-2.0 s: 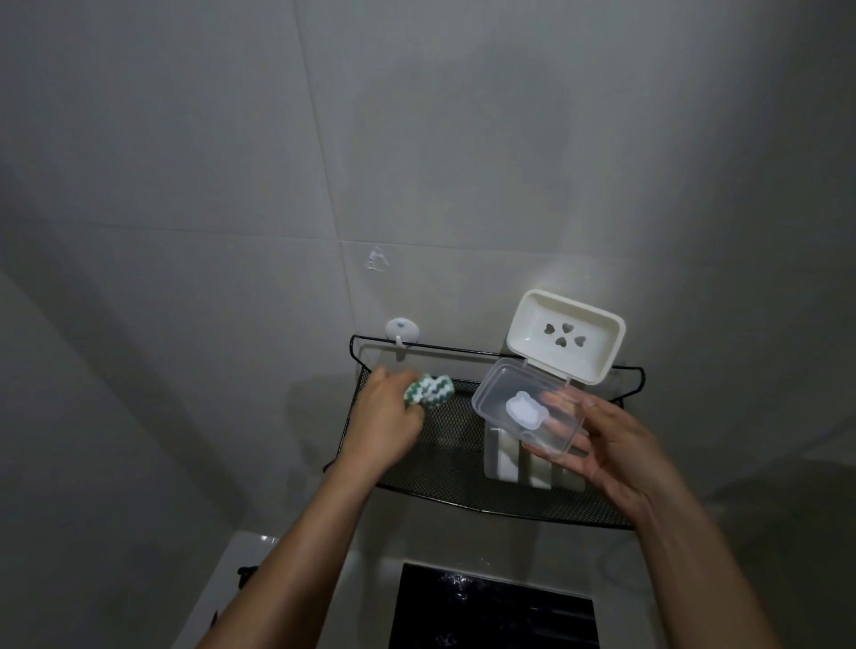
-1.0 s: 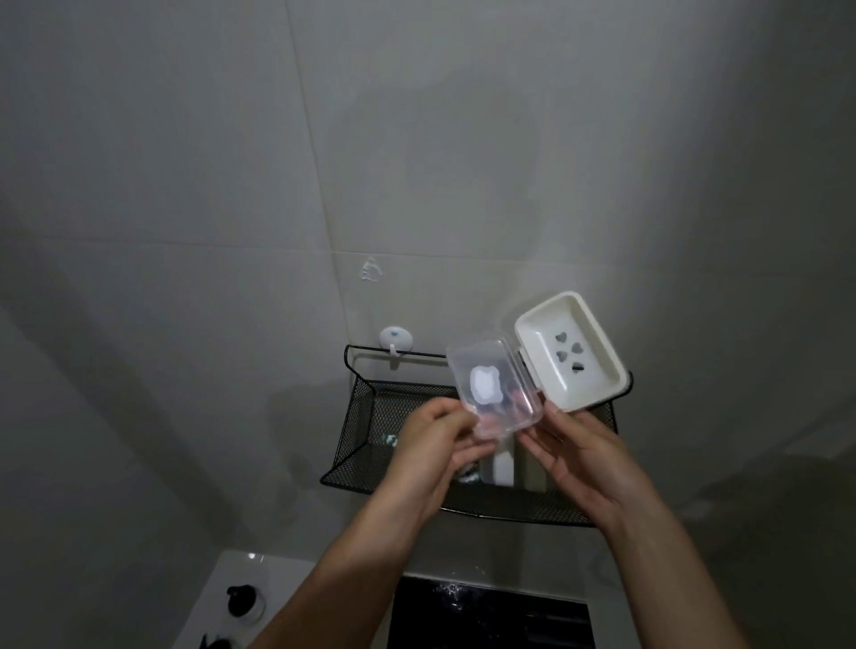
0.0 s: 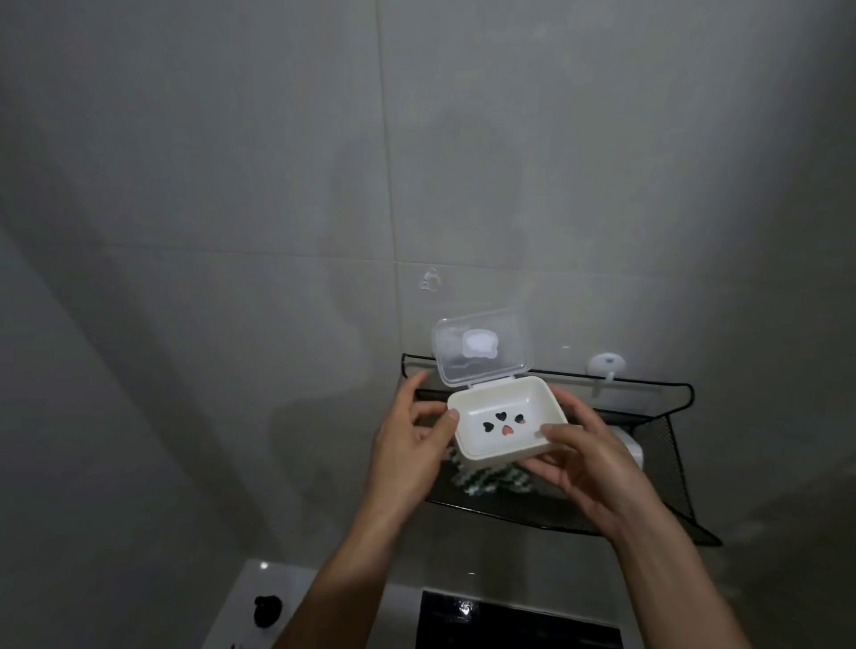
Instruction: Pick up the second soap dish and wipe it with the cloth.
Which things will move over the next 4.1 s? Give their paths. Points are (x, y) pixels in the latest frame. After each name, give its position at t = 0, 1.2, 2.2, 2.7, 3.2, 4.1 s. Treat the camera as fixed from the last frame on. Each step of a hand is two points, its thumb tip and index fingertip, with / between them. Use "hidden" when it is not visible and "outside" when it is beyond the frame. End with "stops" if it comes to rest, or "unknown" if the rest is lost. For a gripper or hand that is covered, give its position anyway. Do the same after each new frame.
white soap dish with clear lid: (502, 408) outside hidden hidden hidden hidden
left hand: (457, 414)/(431, 372) outside unknown
right hand: (535, 437)/(531, 393) (284, 603)/(229, 570) unknown

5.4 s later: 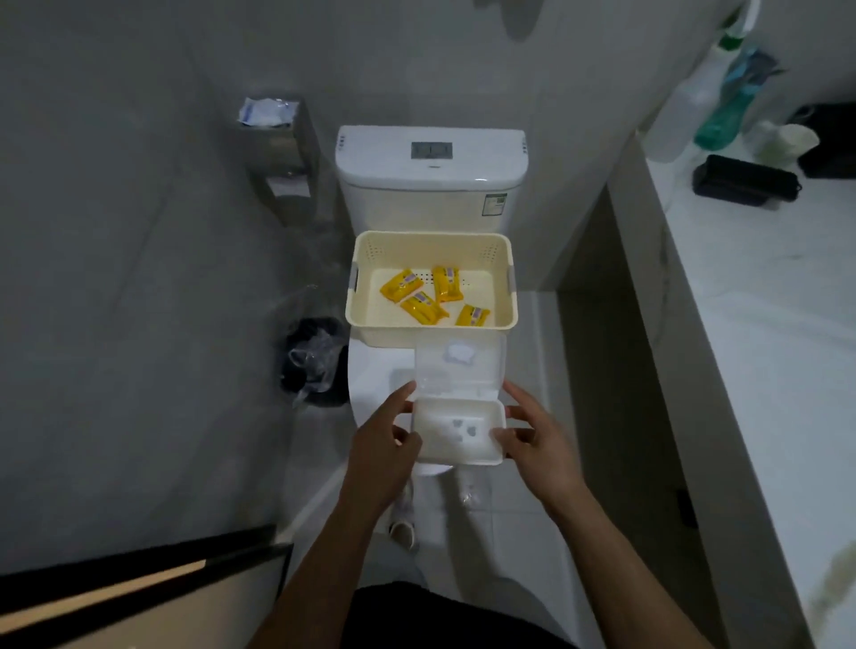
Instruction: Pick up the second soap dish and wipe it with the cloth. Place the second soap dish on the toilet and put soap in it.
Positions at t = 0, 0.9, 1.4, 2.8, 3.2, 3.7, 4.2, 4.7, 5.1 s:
white soap dish with clear lid: (459, 419) (435, 380) (434, 388) (428, 357) stops
yellow wrapped soap bar: (424, 308) (424, 308) (424, 308) (425, 302) (429, 279) (427, 291) (431, 349) (432, 379) (432, 378)
left hand: (413, 437)/(415, 381) (407, 382)/(405, 364) (408, 392)/(407, 372) (413, 317)/(417, 294) (415, 286)/(416, 279) (411, 282)/(413, 288) (414, 350)/(412, 345) (416, 377)/(412, 379) (414, 370)/(406, 374)
right hand: (499, 432)/(502, 383) (457, 379)/(461, 366) (459, 390)/(454, 378) (437, 323)/(439, 304) (440, 287)/(449, 293) (440, 289)/(450, 308) (444, 357)/(453, 355) (450, 385)/(450, 380) (453, 384)/(448, 386)

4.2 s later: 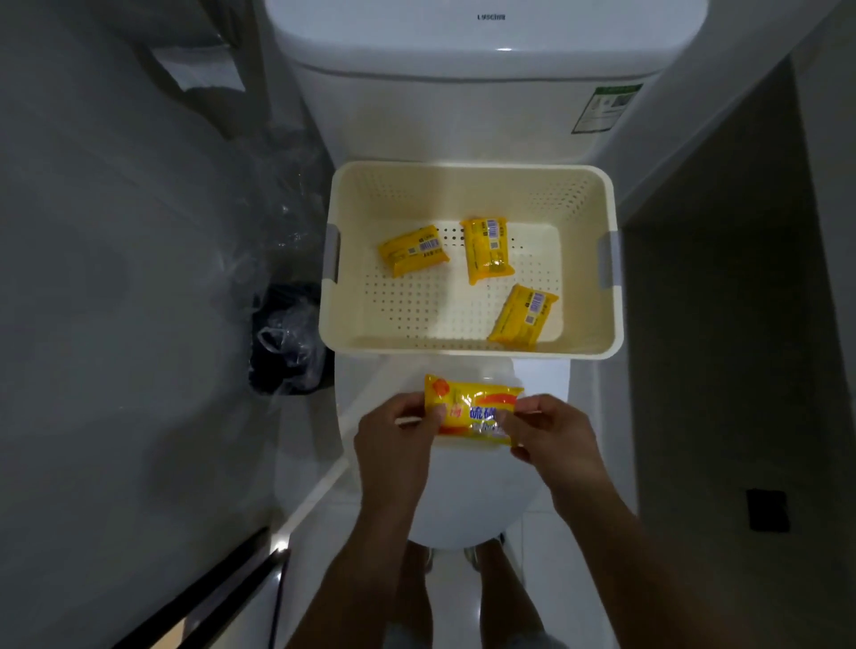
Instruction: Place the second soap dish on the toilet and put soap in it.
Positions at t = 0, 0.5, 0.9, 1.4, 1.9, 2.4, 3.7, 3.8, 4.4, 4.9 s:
white soap dish with clear lid: (465, 443) (465, 443) (465, 443) (469, 419) (465, 418) (478, 428) hidden hidden hidden hidden
yellow wrapped soap bar: (473, 409) (466, 421) (466, 421) (469, 426) (465, 420) (478, 427) hidden hidden hidden hidden
left hand: (442, 404)/(437, 396) (440, 416)/(433, 414) (437, 405)/(424, 411) (424, 404)/(429, 402) (440, 438)/(428, 427) (451, 441)/(443, 427) unknown
right hand: (495, 416)/(510, 413) (495, 430)/(494, 419) (500, 430)/(491, 428) (528, 414)/(515, 401) (493, 431)/(503, 425) (506, 443)/(518, 443) unknown

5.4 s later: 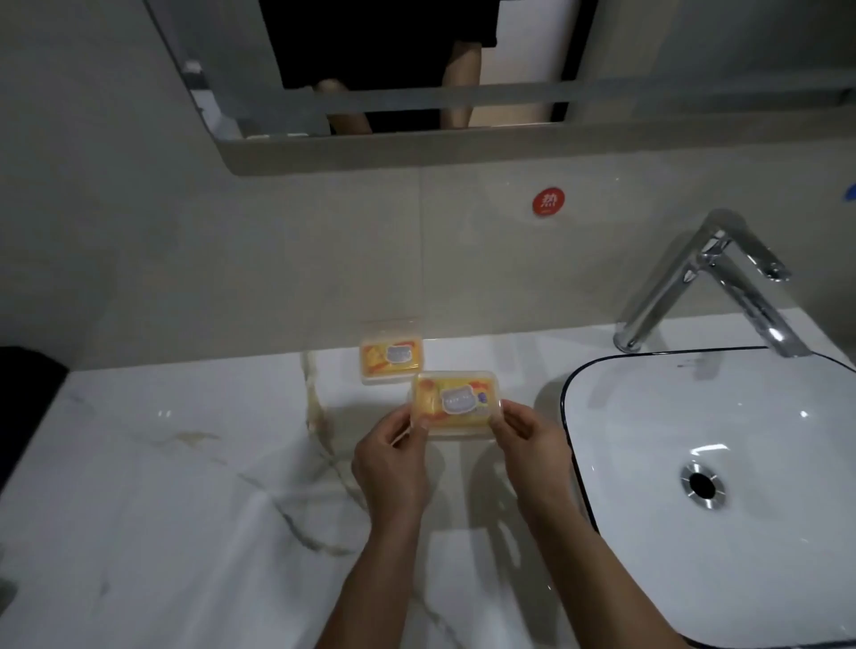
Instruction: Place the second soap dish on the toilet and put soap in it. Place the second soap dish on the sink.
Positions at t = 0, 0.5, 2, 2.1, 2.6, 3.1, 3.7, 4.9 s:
white soap dish with clear lid: (456, 404) (465, 383) (456, 351) stops
yellow wrapped soap bar: (456, 400) (465, 380) (456, 348) stops
left hand: (424, 416)/(417, 404) (438, 392)/(432, 385) (456, 389)/(439, 362) (457, 386)/(440, 359) (410, 388)/(395, 352) (399, 395)/(392, 353) (395, 399)/(383, 355) outside
right hand: (495, 419)/(490, 406) (495, 388)/(494, 387) (476, 372)/(479, 350) (474, 371)/(478, 348) (466, 379)/(459, 347) (459, 385)/(452, 347) (460, 384)/(463, 347) outside

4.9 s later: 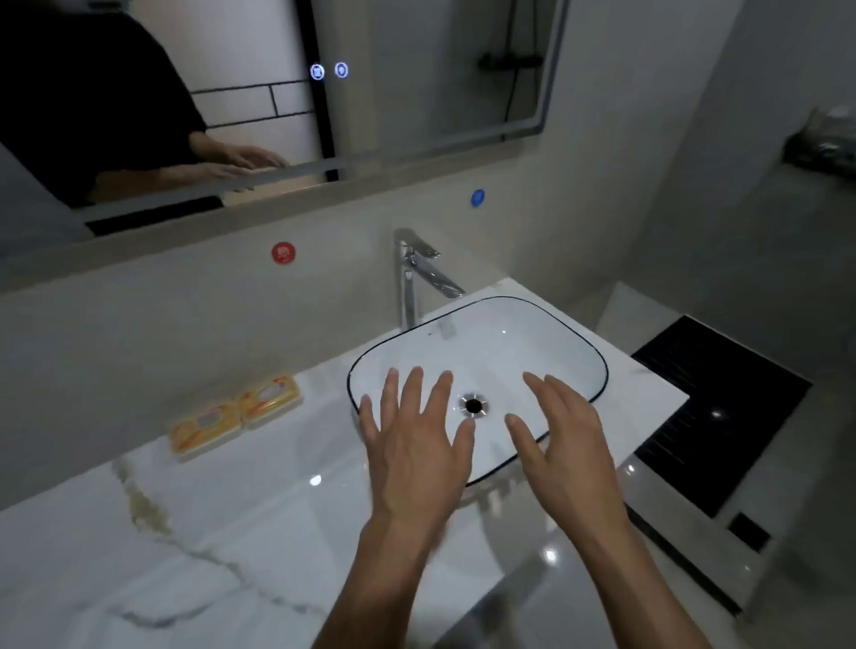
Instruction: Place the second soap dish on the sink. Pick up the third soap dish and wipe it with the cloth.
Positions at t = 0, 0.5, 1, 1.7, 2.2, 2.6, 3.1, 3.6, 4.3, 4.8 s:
left hand: (467, 408)/(445, 363) (828, 505)/(799, 434) outside outside outside outside/(855, 190) (844, 174)/(840, 164) (854, 153)/(852, 144) outside outside
right hand: (511, 416)/(525, 373) outside outside outside outside outside outside outside outside outside

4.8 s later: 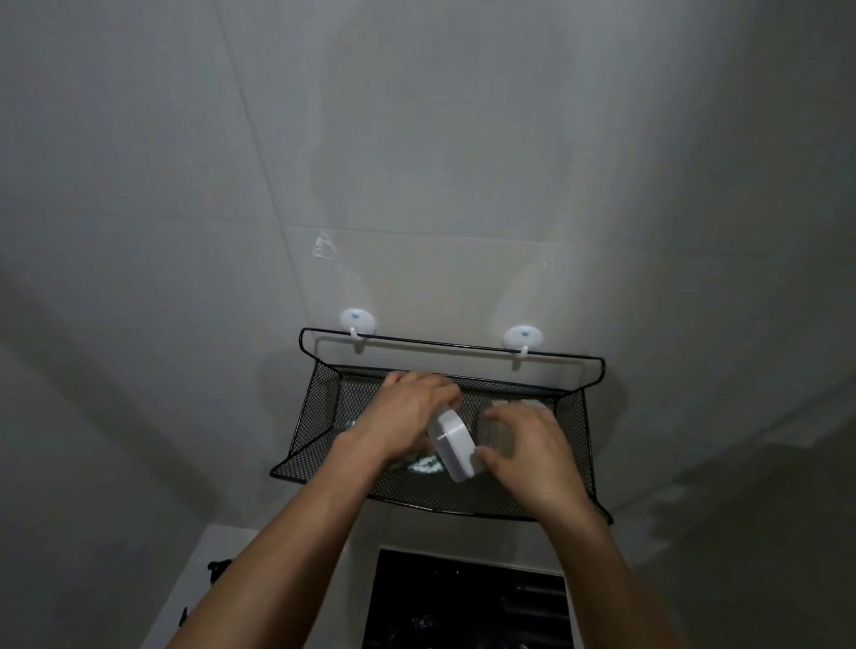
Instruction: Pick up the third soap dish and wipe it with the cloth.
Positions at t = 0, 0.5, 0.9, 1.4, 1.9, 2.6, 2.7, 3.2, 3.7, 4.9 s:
green and white zigzag cloth: (423, 464) (423, 464) (414, 459) (373, 407) (448, 387) (450, 388) (391, 356) (410, 393) (426, 403) (430, 369)
white soap dish with clear lid: (455, 444) (446, 428) (463, 428) (461, 419) (468, 421) (471, 417) (475, 424) (470, 403) (494, 371) (480, 373)
left hand: (442, 443)/(458, 402) (433, 435)/(448, 394) (417, 468)/(419, 444) (363, 393)/(358, 393) (464, 387)/(473, 370) (467, 372)/(477, 361) (493, 378)/(499, 369) (430, 352)/(439, 342) (419, 370)/(426, 338) (436, 362)/(444, 326)
right hand: (477, 446)/(483, 413) (439, 441)/(459, 420) (466, 431)/(482, 412) (471, 432)/(484, 405) (451, 427)/(454, 396) (464, 416)/(471, 382) (463, 408)/(468, 382) (498, 401)/(498, 378) (526, 373)/(520, 371) (502, 381)/(491, 385)

